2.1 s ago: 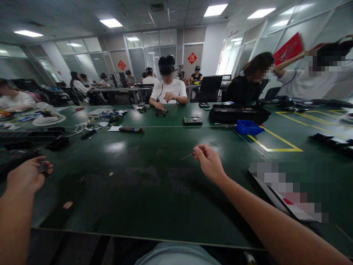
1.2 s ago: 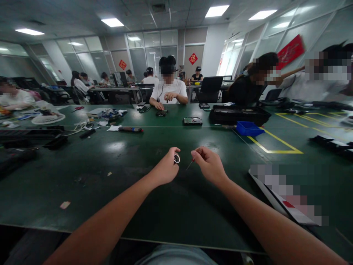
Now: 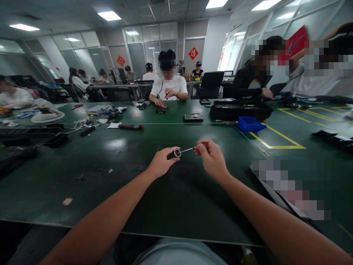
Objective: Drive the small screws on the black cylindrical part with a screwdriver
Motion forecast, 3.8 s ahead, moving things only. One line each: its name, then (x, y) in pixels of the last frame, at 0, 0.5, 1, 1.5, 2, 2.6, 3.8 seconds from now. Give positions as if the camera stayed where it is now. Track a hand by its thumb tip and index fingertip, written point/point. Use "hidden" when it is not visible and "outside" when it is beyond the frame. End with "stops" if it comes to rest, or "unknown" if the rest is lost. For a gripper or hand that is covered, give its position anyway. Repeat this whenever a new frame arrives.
left hand: (178, 159)/(180, 149) (178, 159)/(180, 148) (178, 159)/(180, 149) (178, 158)/(180, 148) (179, 160)/(182, 150) (178, 158)/(179, 150) (187, 164)/(186, 161)
right hand: (199, 144)/(196, 145) (195, 144)/(196, 149) (196, 146)/(193, 150) (196, 147)/(192, 146) (200, 142)/(196, 146) (202, 141)/(199, 144) (206, 138)/(203, 141)

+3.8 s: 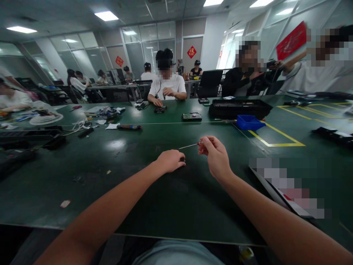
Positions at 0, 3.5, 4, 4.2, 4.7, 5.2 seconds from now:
black cylindrical part with silver rim: hidden (24, 170) (22, 172) (27, 170) (111, 147) (181, 155)
left hand: (186, 164)/(184, 160) (27, 167)/(27, 163) (28, 169)/(27, 164) (29, 169)/(29, 162) (118, 153)/(120, 146) (183, 160)/(187, 151)
right hand: (203, 138)/(200, 140) (200, 139)/(197, 143) (200, 139)/(197, 143) (199, 139)/(197, 143) (195, 142)/(192, 145) (201, 138)/(197, 145)

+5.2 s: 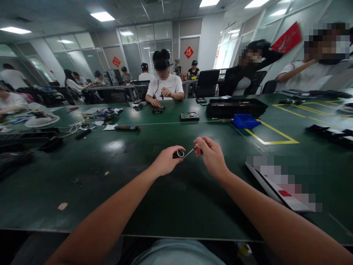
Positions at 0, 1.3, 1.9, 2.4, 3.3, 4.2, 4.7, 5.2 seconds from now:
left hand: (181, 159)/(185, 150) (177, 157)/(179, 148) (176, 157)/(178, 148) (175, 158)/(178, 148) (175, 157)/(177, 148) (177, 157)/(179, 147) (177, 159)/(180, 149) (175, 159)/(177, 151)
right hand: (198, 137)/(194, 144) (188, 145)/(193, 152) (192, 141)/(188, 146) (192, 142)/(187, 148) (192, 143)/(189, 146) (200, 137)/(197, 142) (194, 140)/(192, 144) (192, 144)/(190, 147)

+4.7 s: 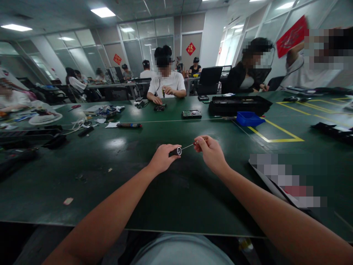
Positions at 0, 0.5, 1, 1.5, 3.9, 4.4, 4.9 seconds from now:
black cylindrical part with silver rim: (176, 152) (174, 152) (167, 142) hidden (26, 170) (28, 170) (30, 169)
left hand: (179, 156)/(182, 147) (177, 156)/(180, 149) (171, 144)/(170, 139) (184, 157)/(186, 154) (31, 169)/(32, 162) unknown

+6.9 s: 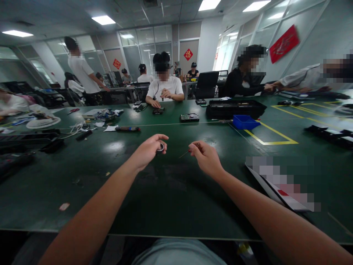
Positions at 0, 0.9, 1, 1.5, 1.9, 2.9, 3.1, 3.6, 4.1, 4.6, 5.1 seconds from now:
black cylindrical part with silver rim: (161, 147) (171, 156) stops
left hand: (161, 147)/(168, 140) (174, 161)/(177, 152) stops
right hand: (191, 145)/(189, 149) (191, 146)/(188, 147) (191, 146)/(188, 147) (188, 146)/(191, 151) (189, 149)/(186, 152) (191, 145)/(188, 148) (190, 147)/(189, 146) (192, 146)/(189, 147) (192, 143)/(189, 146) (197, 139)/(195, 143) (192, 142)/(191, 146)

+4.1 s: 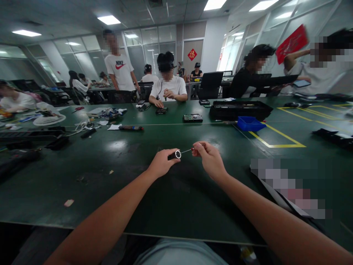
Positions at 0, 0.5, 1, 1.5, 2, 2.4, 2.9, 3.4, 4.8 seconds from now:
black cylindrical part with silver rim: (175, 155) (176, 153) (176, 154) (176, 155) (176, 157) (173, 151) (174, 149) hidden (147, 151)
left hand: (179, 160)/(180, 150) (180, 158)/(181, 149) (180, 159)/(181, 150) (180, 160)/(181, 150) (180, 162)/(181, 153) (178, 156)/(177, 148) (181, 151)/(180, 150) (183, 156)/(183, 154) (154, 155)/(151, 155)
right hand: (196, 143)/(194, 146) (201, 140)/(199, 144) (197, 142)/(195, 146) (198, 143)/(196, 147) (198, 143)/(196, 147) stops

